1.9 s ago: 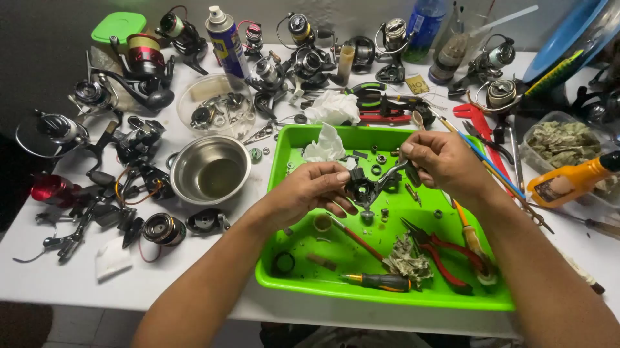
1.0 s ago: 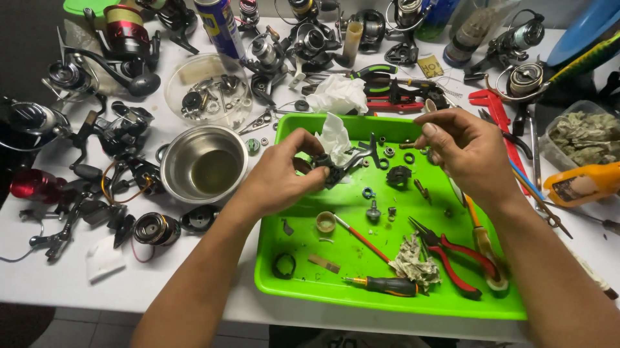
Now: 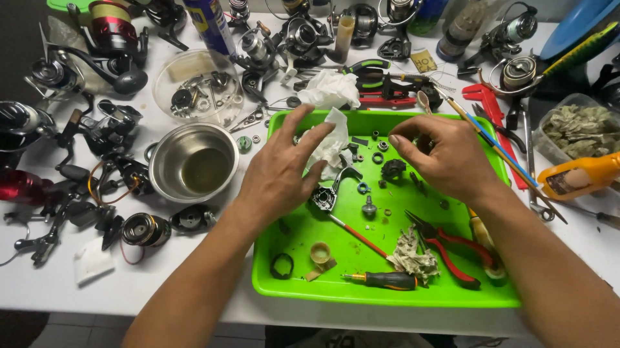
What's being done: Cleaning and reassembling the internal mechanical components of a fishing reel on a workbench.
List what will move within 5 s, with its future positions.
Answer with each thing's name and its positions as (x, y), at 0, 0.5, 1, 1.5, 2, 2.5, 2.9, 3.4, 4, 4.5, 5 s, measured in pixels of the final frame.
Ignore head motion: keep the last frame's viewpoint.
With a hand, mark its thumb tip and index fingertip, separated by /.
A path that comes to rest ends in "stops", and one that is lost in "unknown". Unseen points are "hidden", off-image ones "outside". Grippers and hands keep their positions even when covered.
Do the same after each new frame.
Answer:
small white tissue: (331, 144) (335, 138) (376, 122) (350, 126) (357, 141) (307, 147) (290, 155) (335, 165) (402, 181) (356, 196) (358, 182)
red-handled needle-nose pliers: (447, 246) (447, 246) (447, 246) (447, 246) (447, 246) (447, 246) (447, 246) (447, 246) (447, 246) (471, 241) (548, 257)
small black plastic reel piece: hidden hidden hidden (338, 165) (383, 181) (417, 194) (420, 210) stops
left hand: (317, 162)/(329, 127) (317, 135)/(315, 135) (372, 130)/(377, 115) (333, 92)/(359, 121) (341, 106)/(379, 146) (310, 136)/(314, 123) (283, 120)/(297, 135) (376, 165)/(375, 72) (392, 172)/(374, 181) (352, 187)/(331, 189) (352, 189)/(351, 170)
right hand: (396, 137)/(390, 131) (397, 137)/(393, 128) (387, 140)/(387, 136) (381, 146)/(375, 117) (352, 183)/(348, 177) (427, 208)/(424, 194) (430, 185)/(426, 175) (374, 191)/(369, 156) (438, 223)/(437, 172) (481, 252)/(477, 231) (563, 257)/(563, 251)

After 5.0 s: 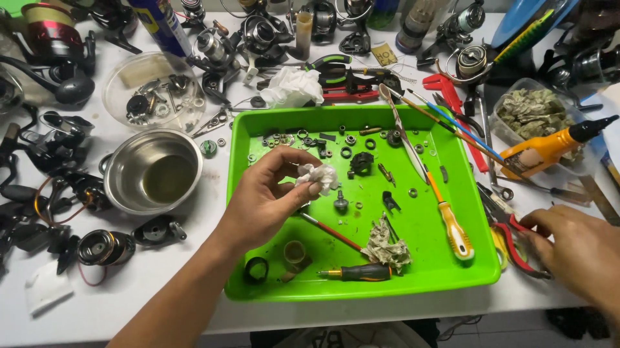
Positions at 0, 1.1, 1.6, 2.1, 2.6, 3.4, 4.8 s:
small white tissue: (318, 179) (337, 170) (307, 142) (299, 148) (271, 121) (274, 132) (263, 138)
crumpled grease-stained tissue: (387, 247) (387, 247) (387, 247) (384, 245) (450, 254) stops
left hand: (317, 186)/(314, 167) (360, 176)/(336, 171) (311, 149)/(310, 134) (298, 140)/(292, 154) (272, 128)/(267, 121) (267, 138)/(272, 128) (342, 184)/(344, 174)
right hand: (525, 234)/(525, 228) (354, 184)/(364, 180) (378, 230)/(379, 209) (393, 244)/(400, 243) (440, 256)/(439, 249) (385, 161)/(400, 160) (352, 173)/(351, 179)

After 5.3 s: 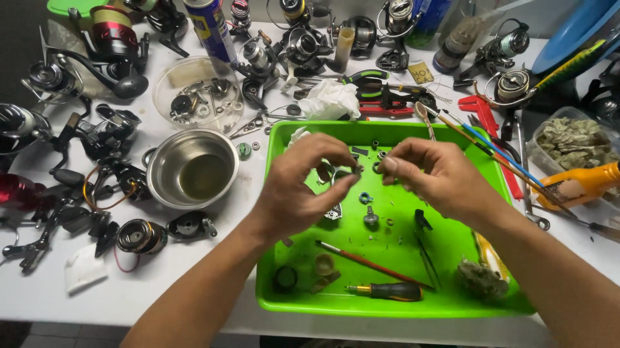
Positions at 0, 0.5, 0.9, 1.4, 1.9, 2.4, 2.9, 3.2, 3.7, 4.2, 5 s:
crumpled grease-stained tissue: (481, 279) (481, 279) (481, 279) (481, 279) (481, 279) (481, 279) (481, 279) (478, 281) (412, 210) (412, 200) (409, 218)
left hand: (354, 176)/(354, 161) (205, 166)/(193, 151) (182, 164)/(186, 163) (194, 167)/(177, 168) (201, 187)/(183, 180) (197, 173)/(188, 167) (196, 174)/(190, 173) (198, 170)/(203, 151) (380, 221)/(380, 208) (401, 210)/(402, 198) (399, 228)/(403, 210)
right hand: (384, 165)/(379, 169) (376, 174)/(380, 168) (386, 183)/(389, 173) (395, 184)/(398, 174) (393, 186)/(397, 175) (384, 167)/(392, 157) (385, 189)/(390, 181) (486, 281)/(483, 271) (422, 219)/(415, 196) (419, 210)/(416, 199) (404, 214)/(395, 209)

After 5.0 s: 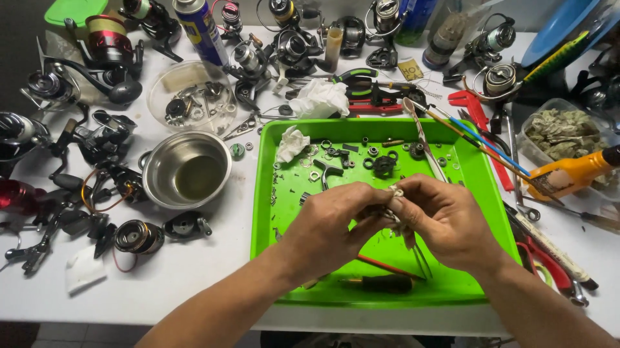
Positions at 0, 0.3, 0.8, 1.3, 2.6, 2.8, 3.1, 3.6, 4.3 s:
crumpled grease-stained tissue: (395, 208) (389, 202) (388, 206) (391, 206) (397, 207) (394, 207) (394, 205) (396, 199) (456, 218)
small metal ball bearing: hidden hidden hidden hidden hidden hidden hidden (377, 199) (333, 158)
left hand: (388, 218)/(389, 200) (373, 205)/(385, 202) (377, 208)/(380, 203) (379, 214)/(387, 199) (386, 211)/(384, 200) (382, 210)/(383, 197) (377, 211)/(377, 196) (377, 206)/(369, 198) (340, 169)/(328, 156)
right hand: (393, 205)/(385, 201) (394, 210)/(391, 202) (392, 205)/(382, 204) (401, 197)/(391, 201) (397, 202)/(394, 206) (394, 208)/(392, 200) (397, 203)/(394, 198) (390, 209)/(385, 197) (432, 215)/(450, 235)

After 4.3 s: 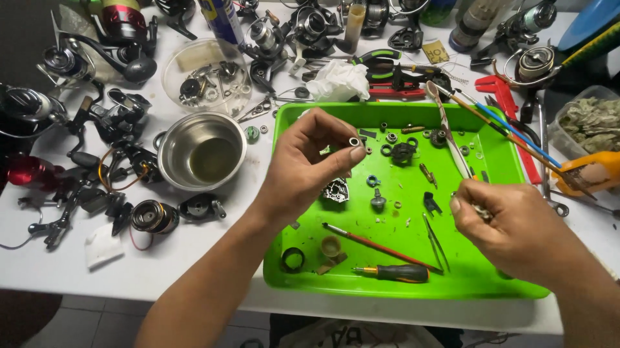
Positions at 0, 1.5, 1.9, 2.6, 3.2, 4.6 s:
crumpled grease-stained tissue: (480, 210) (483, 258) stops
small metal ball bearing: (355, 142) (360, 152) (355, 152) (339, 134) (320, 119) (357, 165)
rusty razor blade: (330, 263) (391, 278) (443, 205) hidden hidden hidden
left hand: (362, 153)/(349, 140) (360, 164)/(366, 151) (356, 164)/(354, 149) (344, 145)/(334, 132) (325, 127)/(317, 119) (358, 174)/(356, 154)
right hand: (453, 205)/(471, 226) (387, 293)/(398, 301) (447, 220)/(460, 207) (490, 233)/(497, 218) (375, 137)/(387, 129) (392, 132)/(397, 124)

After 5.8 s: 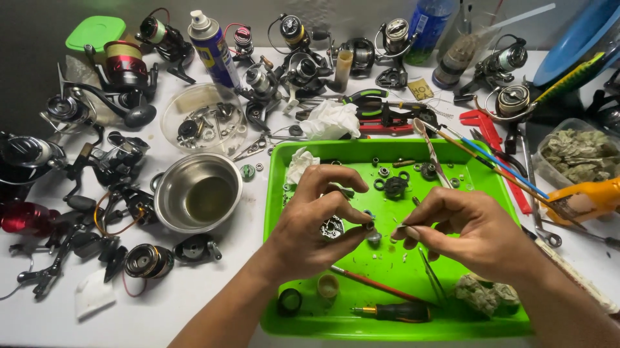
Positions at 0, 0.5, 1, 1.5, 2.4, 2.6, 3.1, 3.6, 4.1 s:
small metal ball bearing: (369, 223) (368, 223) (388, 240) (399, 238) (406, 228) (408, 216) (406, 234) stops
small thin metal blade piece: (398, 223) (397, 226) (391, 238) (399, 237) (406, 225) (408, 214) (406, 233) stops
left hand: (372, 231)/(363, 223) (371, 231)/(369, 211) (390, 254)/(386, 235) (397, 243)/(406, 228) (402, 231)/(405, 213) (402, 221)/(410, 206) (397, 236)/(407, 222) (401, 242)/(408, 226) (399, 241)/(406, 225)
right hand: (412, 235)/(408, 230) (410, 233)/(401, 224) (396, 239)/(403, 237) (403, 238)/(406, 238) (409, 224)/(399, 231) (414, 211)/(401, 218) (408, 233)/(405, 239) stops

